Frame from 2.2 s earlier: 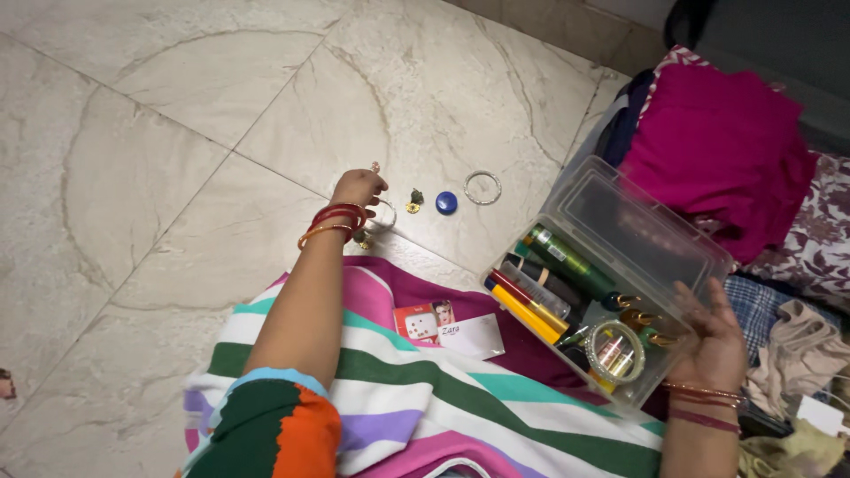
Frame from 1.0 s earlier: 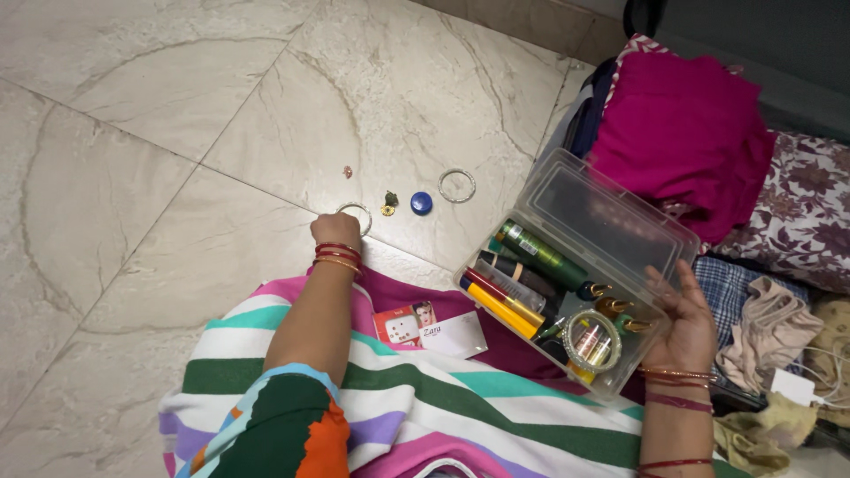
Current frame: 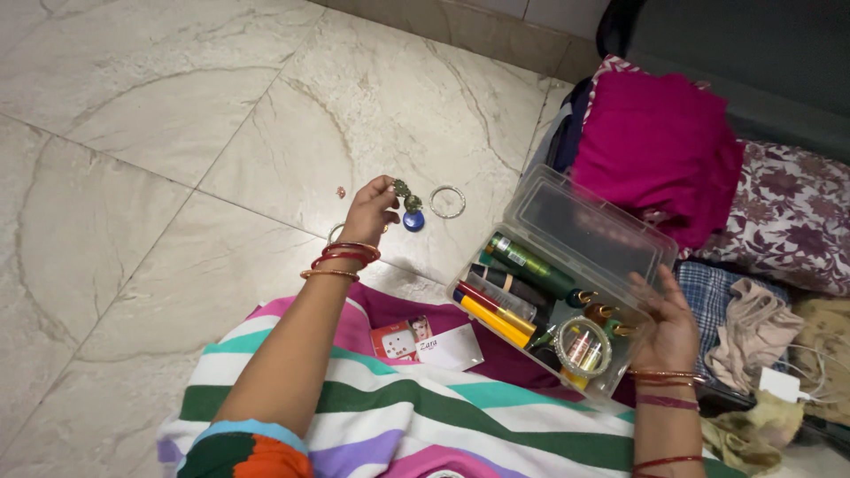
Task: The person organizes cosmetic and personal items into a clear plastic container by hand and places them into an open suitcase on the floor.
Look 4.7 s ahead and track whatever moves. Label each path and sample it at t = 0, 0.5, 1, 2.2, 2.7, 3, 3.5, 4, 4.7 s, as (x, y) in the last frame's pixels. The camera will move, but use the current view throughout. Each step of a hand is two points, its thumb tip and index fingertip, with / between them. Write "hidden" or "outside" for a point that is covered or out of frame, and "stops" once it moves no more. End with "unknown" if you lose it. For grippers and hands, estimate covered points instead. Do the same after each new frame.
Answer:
clear plastic container with cosmetics: (563, 288) (561, 284) (550, 276) (552, 280) (566, 284) stops
green and gold bell earring: (408, 197) (407, 197) (425, 209) hidden hidden hidden hidden hidden hidden
green and gold bell earring: (380, 223) (380, 223) (380, 223) (380, 223) (380, 223) (380, 223) (395, 244) (371, 221) (336, 187)
left hand: (394, 189)/(401, 185) (397, 190)/(407, 185) (399, 181)/(424, 194) (542, 284)/(550, 274) (352, 186)/(349, 174) (364, 225)/(339, 203) (382, 242)/(385, 233) (394, 252)/(399, 242) (338, 186)/(332, 177)

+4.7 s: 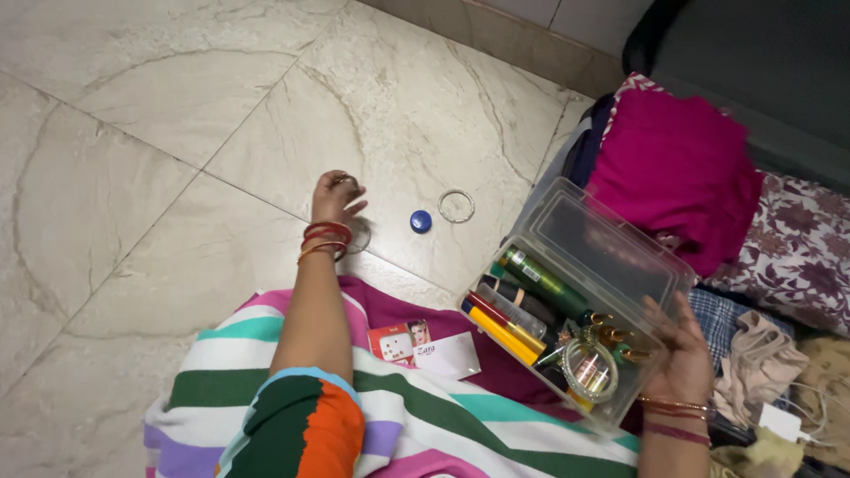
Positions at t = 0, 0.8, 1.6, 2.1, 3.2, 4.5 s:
clear plastic container with cosmetics: (575, 305) (571, 313) (568, 294) (569, 289) (576, 300) (566, 299)
green and gold bell earring: (348, 182) hidden (462, 236) (564, 336) hidden hidden
silver bangle: (456, 206) (456, 206) (456, 206) (456, 206) (456, 206) (464, 235)
left hand: (351, 182)/(345, 172) (356, 204)/(359, 200) (464, 208)/(476, 203) (567, 313)/(576, 303) (453, 206)/(435, 183) (465, 244)/(465, 239)
right hand: (663, 329)/(675, 292) (670, 330)/(678, 296) (672, 319)/(682, 289) (668, 319)/(681, 285) (667, 320)/(680, 288) (671, 311)/(680, 284)

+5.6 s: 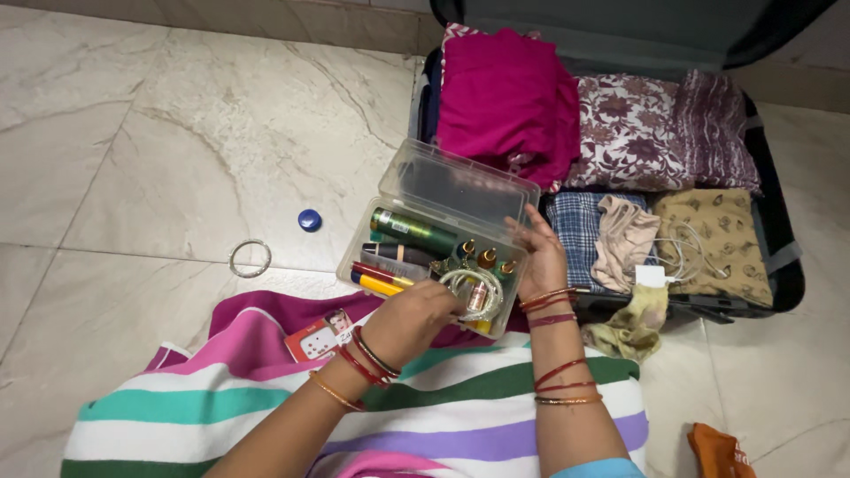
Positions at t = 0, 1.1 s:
left hand: (451, 321)/(458, 312) (292, 207)/(297, 194)

